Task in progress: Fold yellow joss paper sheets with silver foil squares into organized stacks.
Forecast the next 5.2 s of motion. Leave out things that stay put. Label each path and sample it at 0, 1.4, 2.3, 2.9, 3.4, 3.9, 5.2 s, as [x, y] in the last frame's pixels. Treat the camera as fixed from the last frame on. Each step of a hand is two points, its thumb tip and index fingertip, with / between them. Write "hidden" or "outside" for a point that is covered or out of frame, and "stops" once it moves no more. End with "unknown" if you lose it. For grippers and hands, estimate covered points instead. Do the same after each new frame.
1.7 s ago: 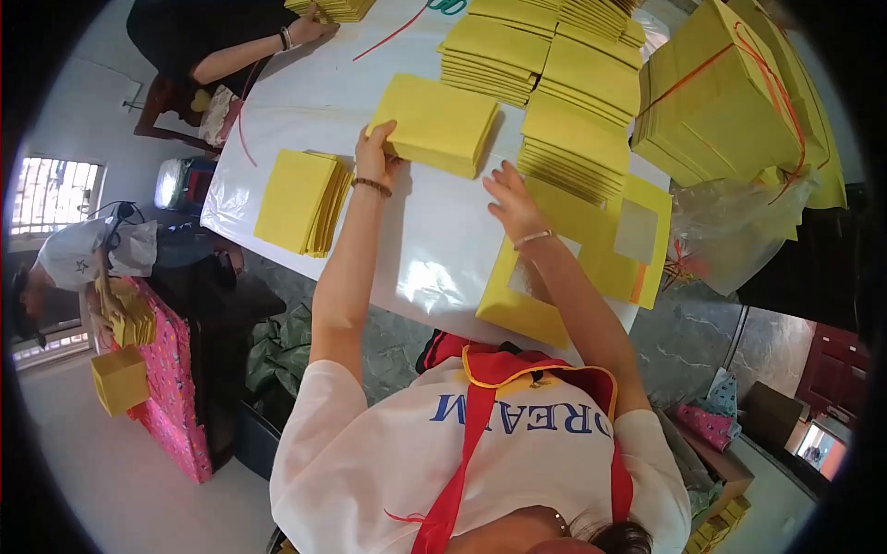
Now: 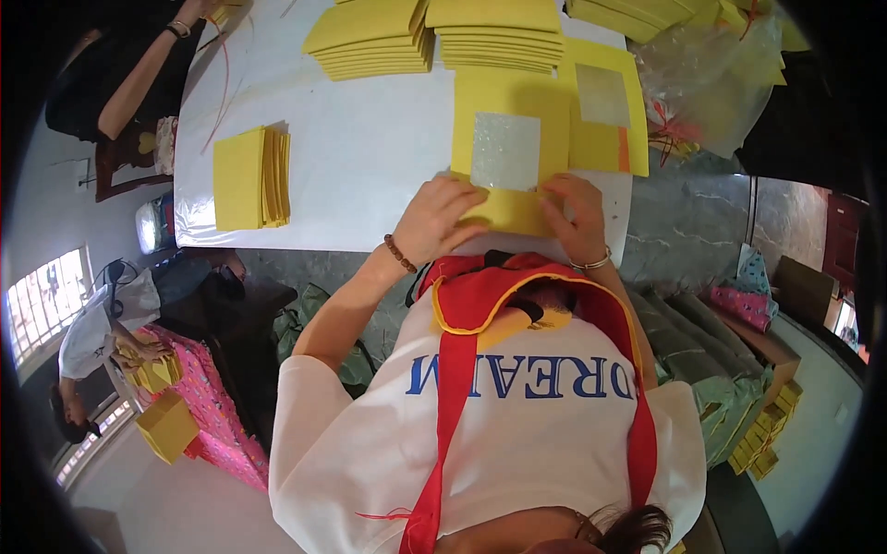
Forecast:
batch of yellow silver-foil joss sheets: [509, 150] [509, 145] [508, 145] [508, 149] [500, 147] [467, 135] [482, 150]
left hand: [475, 218]/[477, 190] [475, 186]/[471, 188] [469, 184]/[470, 189] [476, 183]/[476, 188] [489, 191]/[494, 172] [458, 134]/[466, 127] [502, 155]/[507, 156]
right hand: [549, 201]/[549, 185] [555, 191]/[550, 175] [538, 194]/[571, 159] [565, 193]/[567, 168] [531, 204]/[541, 165] [541, 190]/[539, 165] [540, 156]/[519, 139]

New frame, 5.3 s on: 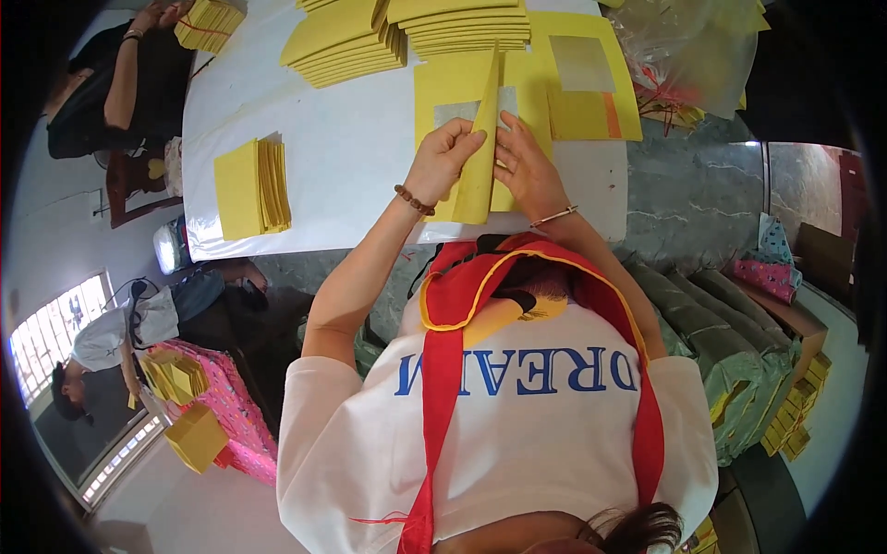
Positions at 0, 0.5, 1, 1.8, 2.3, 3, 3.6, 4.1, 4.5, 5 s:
left hand: [482, 135]/[487, 137] [501, 147]/[498, 133] [507, 158]/[500, 135] [487, 156]/[504, 129] [514, 153]/[505, 129] [494, 148]/[493, 140] [501, 151]/[506, 140] [516, 152]/[500, 138] [509, 150]/[501, 137] [489, 147]/[485, 141]
right hand: [519, 123]/[496, 113] [531, 112]/[485, 116] [513, 122]/[489, 109] [537, 119]/[496, 114] [540, 120]/[498, 111] [535, 121]/[493, 118] [535, 121]/[495, 118] [536, 119]/[489, 116] [536, 121]/[492, 117] [525, 121]/[487, 123]

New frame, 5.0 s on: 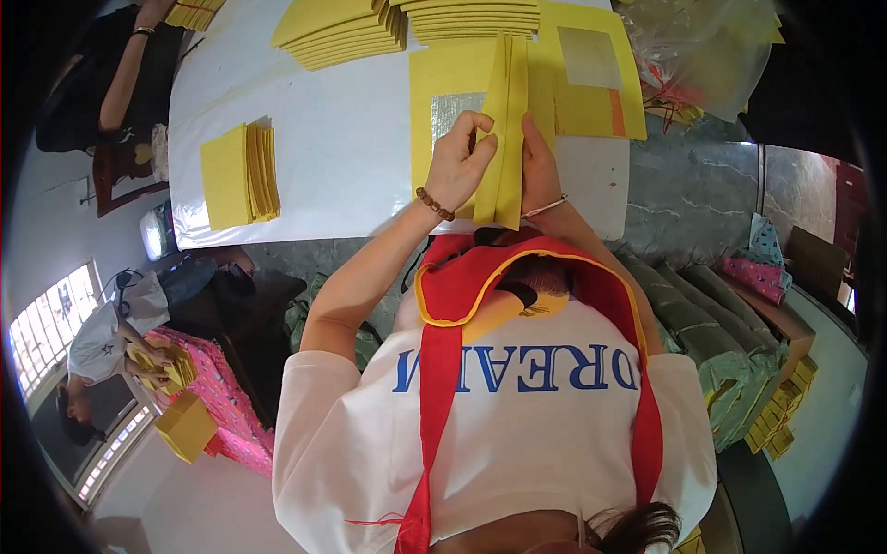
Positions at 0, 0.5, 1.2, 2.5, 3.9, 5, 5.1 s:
left hand: [491, 138]/[487, 132] [494, 142]/[501, 128] [502, 145]/[495, 133] [506, 144]/[501, 134] [516, 151]/[501, 130] [492, 139]/[486, 135] [492, 139]/[487, 135]

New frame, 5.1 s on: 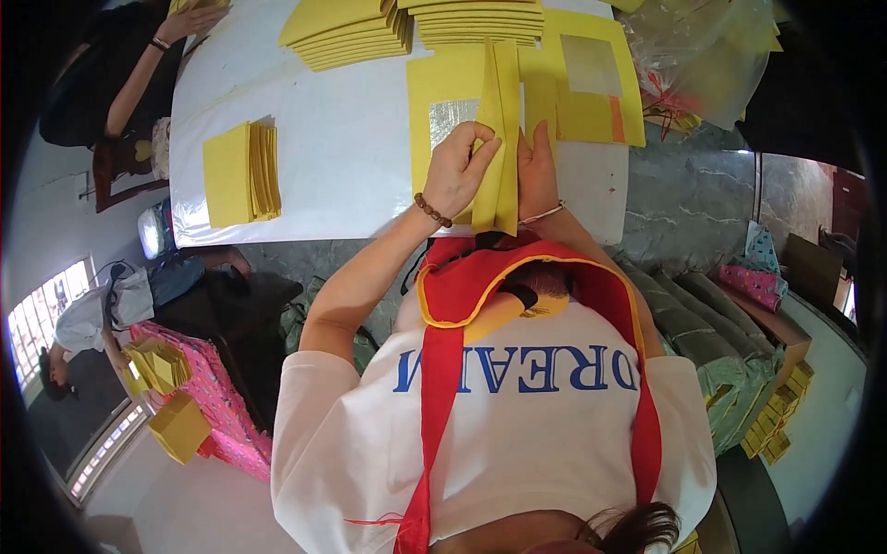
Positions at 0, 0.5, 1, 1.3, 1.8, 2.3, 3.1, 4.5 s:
batch of yellow silver-foil joss sheets: [470, 132] [468, 132] [468, 132] [468, 132] [467, 132] [467, 133] [455, 137] [381, 144]
left hand: [494, 142]/[489, 139] [495, 143]/[494, 121] [510, 151]/[494, 125] [509, 152]/[494, 128] [498, 142]/[492, 128] [480, 145]/[475, 138] [497, 141]/[486, 133] [387, 151]/[388, 118]
right hand: [544, 121]/[490, 112] [539, 121]/[489, 113] [545, 121]/[491, 113] [545, 122]/[493, 112] [540, 122]/[489, 111] [516, 127]/[484, 123] [537, 119]/[483, 108] [637, 104]/[646, 90]

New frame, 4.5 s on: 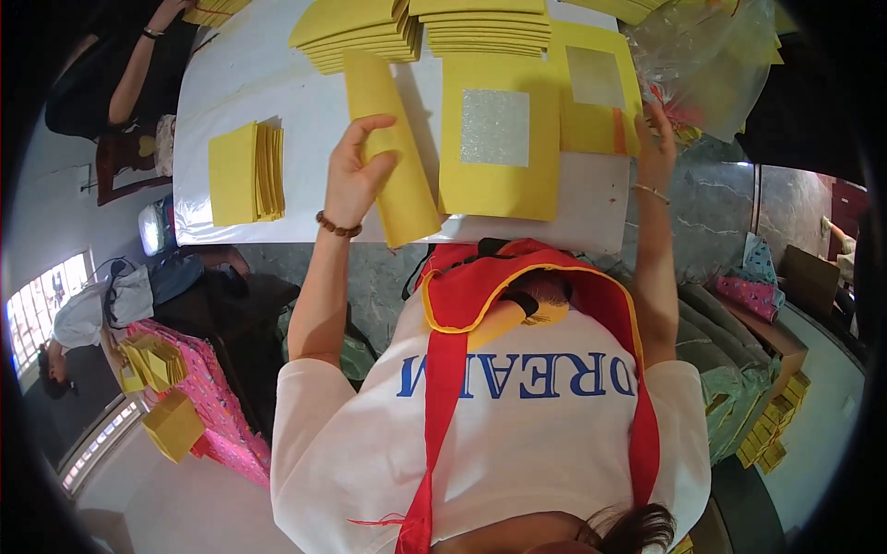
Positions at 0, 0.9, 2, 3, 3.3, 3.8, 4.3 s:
batch of yellow silver-foil joss sheets: [389, 148] [460, 150] [465, 156] [465, 150] [469, 150] [487, 148] [481, 140]
yellow foil sheet with orange stripe: [597, 87] [599, 88] [626, 80] [467, 148] [471, 148] [489, 147] [479, 150]
left hand: [395, 155]/[397, 123] [504, 178]/[514, 127] [498, 147]/[496, 134] [433, 164]/[415, 114] [416, 149]/[382, 111] [439, 170]/[401, 129] [427, 134]/[361, 34]
right hand: [638, 117]/[647, 103] [619, 132]/[642, 117] [662, 140]/[660, 133] [509, 218]/[519, 186] [500, 216]/[511, 168] [529, 199]/[546, 156] [593, 202]/[540, 159]

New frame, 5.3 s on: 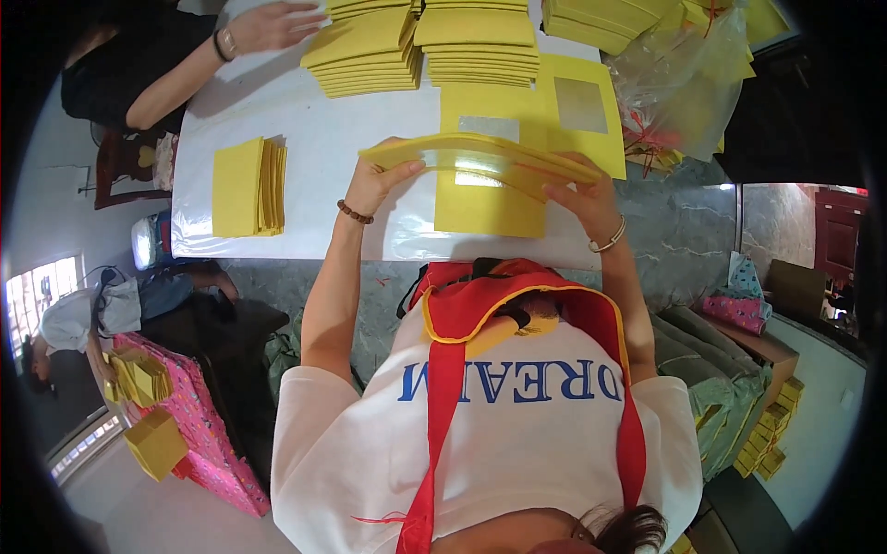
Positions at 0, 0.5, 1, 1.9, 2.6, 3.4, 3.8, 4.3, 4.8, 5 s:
batch of yellow silver-foil joss sheets: [480, 158] [482, 156] [516, 135] [503, 169] [494, 172] stops
yellow foil sheet with orange stripe: [480, 163] [479, 160] [516, 132] [502, 166] [494, 171] [492, 165] [494, 145] [493, 152] stops
left hand: [419, 168]/[421, 152] [425, 170]/[428, 151] [474, 183]/[497, 150] [465, 207]/[480, 186] [455, 211]/[470, 192] [454, 207]/[457, 196] [452, 172]/[449, 171] [455, 178]/[445, 187] stops
right hand: [545, 192]/[544, 156] [547, 168]/[542, 156] [567, 178]/[561, 164] [542, 242]/[556, 199] [525, 224]/[522, 195] [524, 211]/[524, 200] [532, 194]/[546, 162] [528, 208]/[525, 186] [529, 199]/[532, 175] [528, 198]/[531, 173]

